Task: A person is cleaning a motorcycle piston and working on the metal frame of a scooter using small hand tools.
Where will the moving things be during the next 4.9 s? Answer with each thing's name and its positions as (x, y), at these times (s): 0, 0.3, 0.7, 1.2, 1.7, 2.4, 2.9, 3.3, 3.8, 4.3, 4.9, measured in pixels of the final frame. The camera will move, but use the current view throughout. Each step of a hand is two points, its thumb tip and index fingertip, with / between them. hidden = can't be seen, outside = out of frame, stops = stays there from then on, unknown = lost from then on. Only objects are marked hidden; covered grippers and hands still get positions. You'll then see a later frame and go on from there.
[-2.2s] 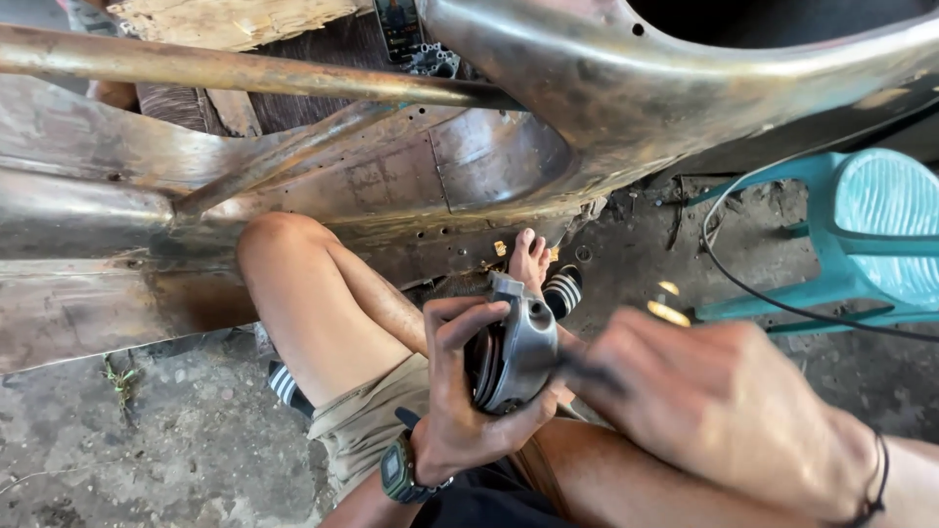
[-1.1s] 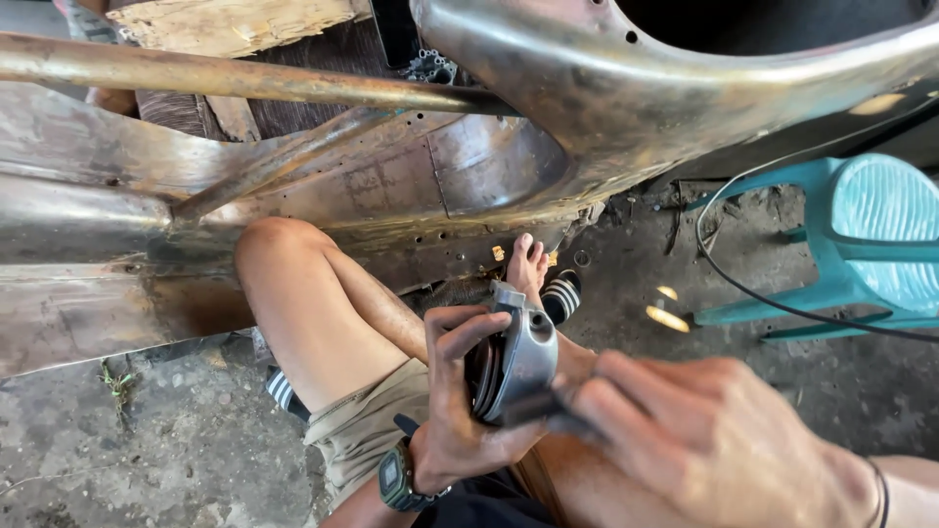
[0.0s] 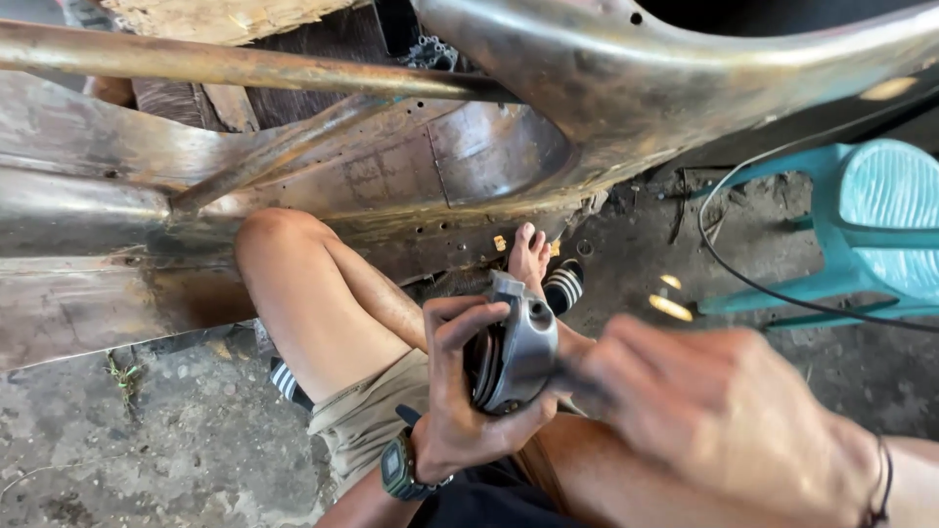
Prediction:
long flat metal file: (594, 387) (590, 347) (565, 402) (570, 401) (569, 402) (642, 352) (639, 352) (644, 314) (646, 316) (671, 296) (646, 344)
left hand: (551, 386)/(498, 308) (556, 377)/(497, 306) (548, 380)/(500, 312) (552, 379)/(493, 310) (553, 380)/(500, 312) (559, 398)/(502, 309) (557, 396)/(501, 307) (551, 384)/(496, 305) (545, 388)/(497, 306) (564, 394)/(500, 304) (538, 394)/(515, 295)
right hand: (599, 380)/(590, 383) (572, 378)/(596, 342) (597, 411)/(587, 408) (595, 409)/(590, 408) (593, 415)/(593, 411) (600, 374)/(608, 381) (618, 361)/(626, 399) (619, 326)/(597, 359) (613, 327)/(605, 362) (615, 313)/(636, 325) (606, 367)/(580, 357)

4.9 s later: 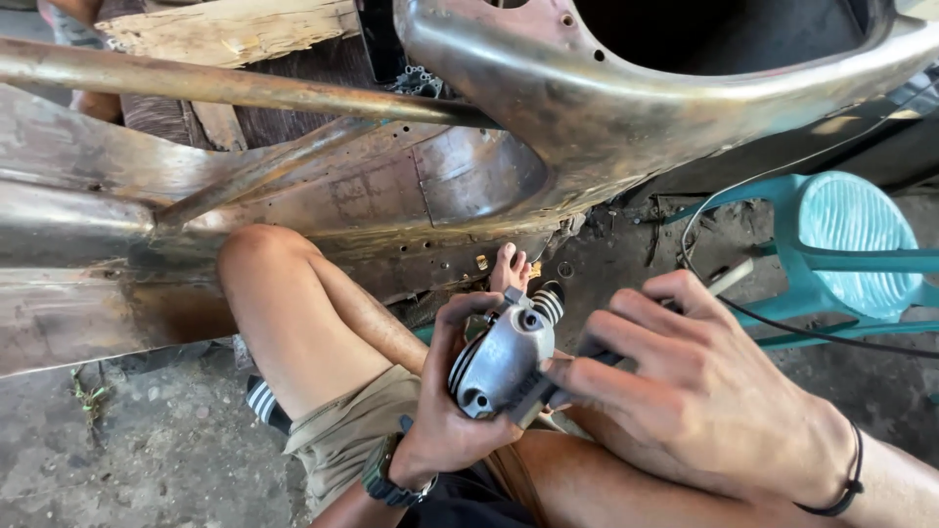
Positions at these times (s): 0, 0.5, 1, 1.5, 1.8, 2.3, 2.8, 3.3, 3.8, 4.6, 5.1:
domed silver metal engine part: (503, 361) (501, 354) (501, 349) (484, 338) (477, 335) (480, 344) (478, 345) (482, 349) (488, 342) stops
long flat metal file: (616, 346) (594, 358) (593, 339) (571, 366) (559, 369) (560, 376) (566, 373) (567, 373) (568, 368) (577, 386) (571, 382)
left hand: (518, 399)/(496, 304) (457, 360)/(507, 295) (461, 335)/(506, 293) (449, 330)/(471, 289) (432, 311)/(469, 284) (436, 331)/(472, 302) (454, 359)/(472, 296) (433, 339)/(472, 299) (443, 337)/(480, 294) (456, 339)/(495, 304) (454, 341)/(487, 298)
right hand: (581, 369)/(557, 361) (559, 369)/(555, 372) (581, 346)/(557, 359) (533, 375)/(527, 364) (524, 389)/(532, 377) (524, 399)/(532, 386) (533, 390)/(535, 374) (528, 391)/(554, 384) (533, 388)/(553, 367) (562, 385)/(542, 370) (562, 390)/(543, 387)

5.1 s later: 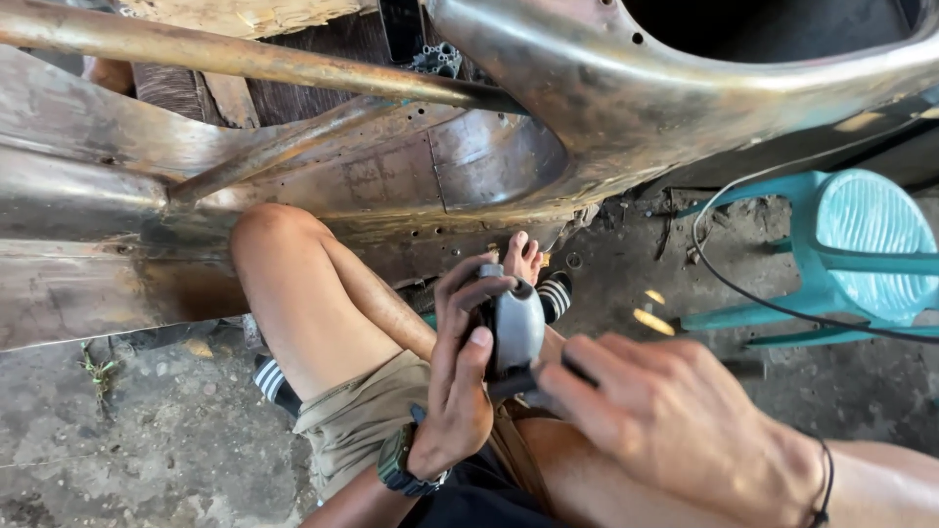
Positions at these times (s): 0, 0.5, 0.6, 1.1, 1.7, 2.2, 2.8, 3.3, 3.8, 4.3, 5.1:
domed silver metal engine part: (515, 329) (512, 325) (514, 322) (515, 328) (514, 348) (510, 357) (517, 377) (504, 365) (508, 368) (516, 370) (492, 364)
long flat metal file: (590, 377) (587, 366) (600, 345) (596, 353) (604, 363) (603, 346) (664, 312) (715, 317) (696, 318) (704, 307) (641, 341)
left hand: (476, 330)/(510, 288) (474, 329)/(499, 288) (476, 327)/(498, 284) (478, 334)/(501, 292) (486, 361)/(492, 303) (485, 373)/(487, 311) (500, 386)/(509, 328) (478, 376)/(483, 318) (486, 376)/(489, 317) (491, 378)/(495, 323) (473, 374)/(472, 319)
right hand: (579, 384)/(561, 380) (556, 384)/(569, 384) (548, 375)/(565, 346) (549, 381)/(560, 349) (565, 386)/(576, 378) (563, 371)/(578, 353) (628, 332)/(609, 342) (633, 307)/(630, 328) (646, 322)/(616, 341) (615, 314)/(649, 342) (576, 349)/(603, 357)

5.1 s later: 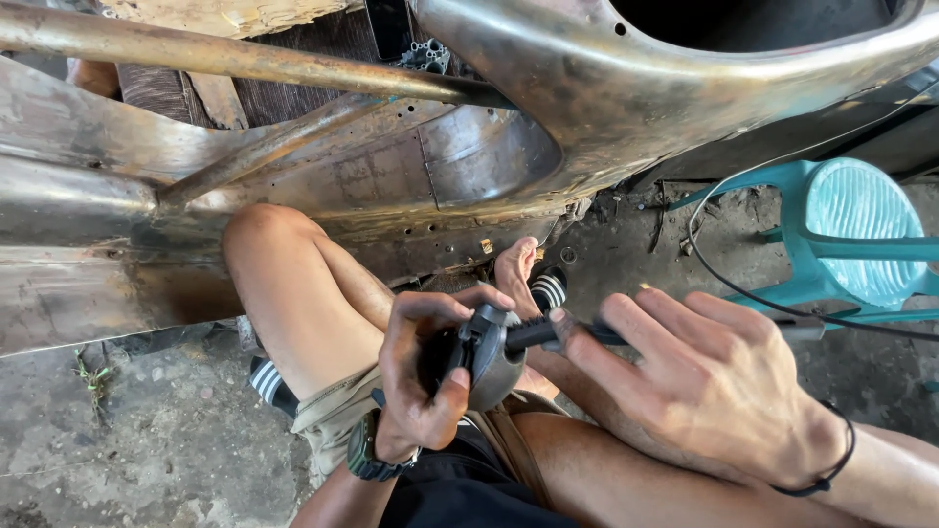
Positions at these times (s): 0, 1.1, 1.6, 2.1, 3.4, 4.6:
domed silver metal engine part: (484, 358) (499, 377) (472, 351) (477, 353) (489, 363) (462, 281)
long flat metal file: (631, 331) (650, 317) (612, 327) (636, 316) (648, 298) (590, 315)
left hand: (466, 368)/(463, 314) (486, 378)/(498, 326) (451, 357)/(439, 316) (451, 360)/(445, 310) (468, 370)/(494, 311) (447, 283)/(421, 234)
right hand: (567, 341)/(594, 348) (615, 338)/(578, 342) (576, 345)/(556, 319) (586, 326)/(568, 306) (617, 329)/(599, 346) (565, 333)/(569, 304)

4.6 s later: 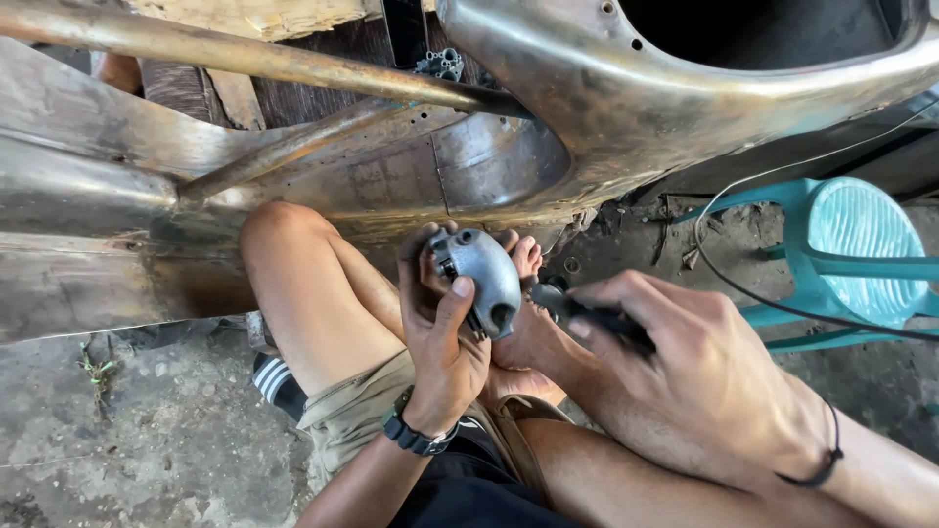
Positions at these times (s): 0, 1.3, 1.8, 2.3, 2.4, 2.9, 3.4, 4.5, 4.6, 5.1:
domed silver metal engine part: (477, 280) (494, 301) (449, 299) (423, 268) (438, 257) (524, 179) (501, 221) (533, 327) (530, 330) (533, 342)
long flat metal file: (602, 317) (624, 322) (580, 327) (604, 286) (619, 282) (640, 235) (606, 200) (711, 248) (685, 281) (690, 274)
left hand: (463, 282)/(438, 234) (497, 303)/(469, 252) (453, 314)/(403, 279) (409, 278)/(372, 226) (413, 259)/(396, 193) (489, 130)/(541, 97) (479, 171)/(537, 163) (526, 273)/(571, 298) (526, 278)/(573, 292) (530, 302)/(591, 293)
right hand: (576, 334)/(581, 305) (595, 341)/(581, 338) (535, 364)/(548, 335) (579, 296)/(585, 282) (591, 293)/(591, 264) (602, 257)/(609, 226) (584, 217)/(576, 202) (619, 273)/(660, 303) (607, 332)/(659, 346) (611, 332)/(665, 342)

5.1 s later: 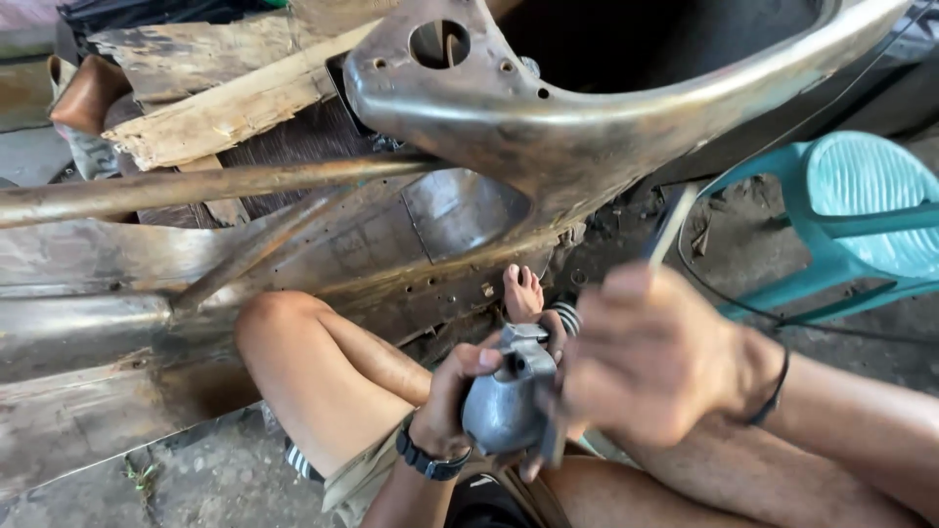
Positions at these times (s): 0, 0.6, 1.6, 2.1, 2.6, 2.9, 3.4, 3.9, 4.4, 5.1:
domed silver metal engine part: (509, 397) (520, 420) (530, 399) (536, 407) (541, 410) (540, 405) (527, 408) (535, 425) (539, 432) (540, 433)
long flat metal file: (619, 323) (615, 336) (609, 316) (611, 318) (613, 322) (615, 299) (619, 299) (607, 314) (598, 331) (602, 307)
left hand: (497, 358)/(561, 333) (514, 390)/(568, 343) (560, 447)/(559, 377) (564, 451)/(559, 384) (568, 462)/(583, 389) (567, 450)/(573, 376) (552, 452)/(550, 373) (565, 466)/(560, 384) (578, 466)/(548, 399) (563, 460)/(557, 406)
right hand: (548, 400)/(612, 394) (550, 428)/(622, 409) (539, 334)/(589, 353) (538, 341)/(584, 365) (540, 369)/(594, 378) (545, 329)/(601, 342) (558, 341)/(622, 344) (544, 352)/(614, 354) (534, 393)/(604, 386) (535, 354)/(582, 372)

